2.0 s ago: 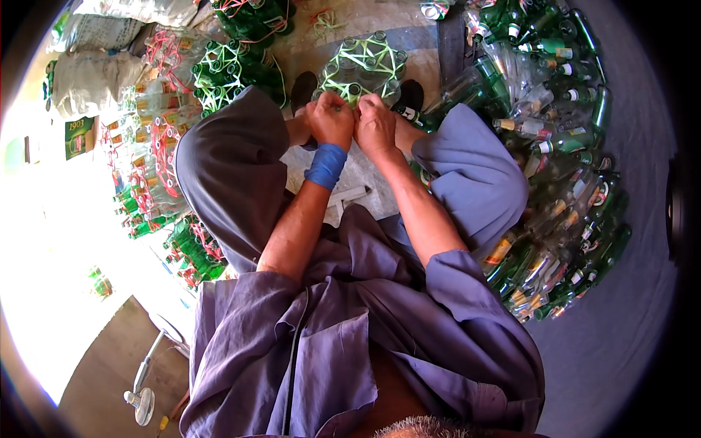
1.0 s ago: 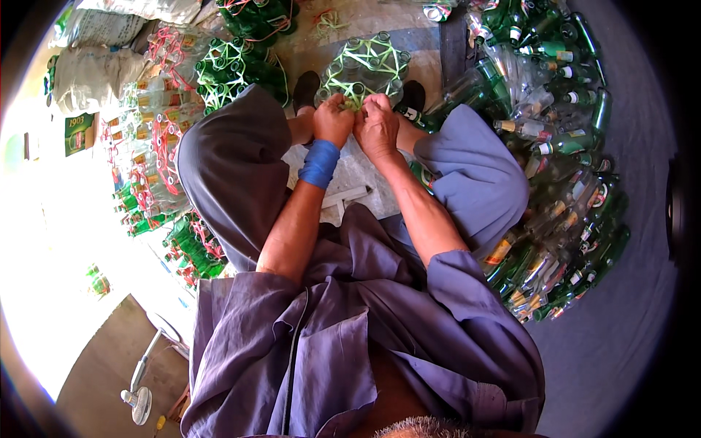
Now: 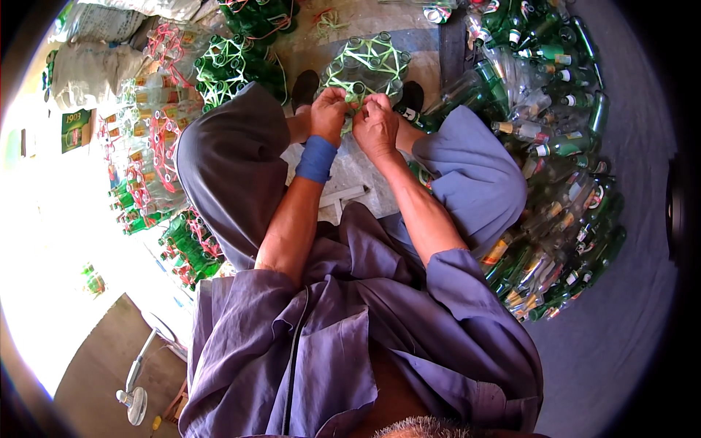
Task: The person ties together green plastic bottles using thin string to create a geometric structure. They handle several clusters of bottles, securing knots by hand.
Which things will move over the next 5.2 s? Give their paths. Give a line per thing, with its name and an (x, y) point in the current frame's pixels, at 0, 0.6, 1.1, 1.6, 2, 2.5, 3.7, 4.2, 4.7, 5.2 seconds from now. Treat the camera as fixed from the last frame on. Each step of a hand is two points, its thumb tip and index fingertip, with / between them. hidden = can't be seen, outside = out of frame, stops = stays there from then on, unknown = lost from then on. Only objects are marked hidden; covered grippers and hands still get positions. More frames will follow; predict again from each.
right hand: (362, 109)/(365, 108) (371, 112)/(373, 110) (371, 118)/(371, 118) (369, 117)/(370, 118) (371, 116)/(372, 118) (372, 108)/(367, 124) (369, 113)/(368, 119) (365, 112)/(367, 119) (363, 116)/(363, 123) (363, 117)/(360, 126)

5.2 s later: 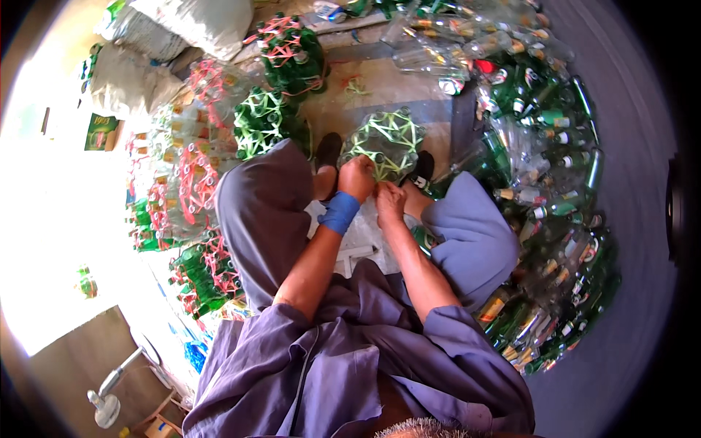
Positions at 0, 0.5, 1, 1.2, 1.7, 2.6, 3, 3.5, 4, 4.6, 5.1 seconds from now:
bundle of clear bottles tied with light green string: (384, 143) (385, 146) (379, 152) (376, 154) (385, 155) (358, 177) (358, 177) (351, 134) (347, 134) (341, 131) (342, 131)
left hand: (371, 165)/(372, 165) (373, 166)/(374, 166) (375, 168)/(378, 169) (375, 168)/(377, 168) (361, 148)/(359, 143) (337, 75)/(340, 73) (396, 123)/(396, 120) (404, 214)/(407, 205) (405, 225)/(410, 213) (410, 232)/(412, 221) (412, 234)/(412, 226)
right hand: (381, 182)/(377, 190) (383, 182)/(381, 188) (386, 180)/(384, 185) (387, 179)/(384, 185) (382, 181)/(383, 187) (411, 151)/(415, 162) (411, 158)/(415, 141) (388, 170)/(393, 125) (386, 167)/(394, 130) (386, 164)/(393, 135) (385, 168)/(395, 128)

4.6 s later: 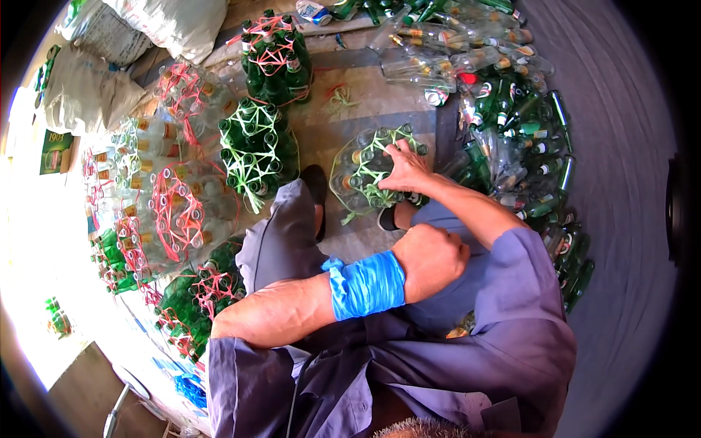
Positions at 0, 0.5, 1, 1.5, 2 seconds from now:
bundle of clear bottles tied with light green string: (375, 169) (374, 168) (371, 172) (353, 181) (348, 186)
left hand: (443, 263)/(444, 253) (441, 263)/(439, 255) (438, 267)/(434, 262) (458, 266)/(457, 266) (469, 262)/(471, 264)

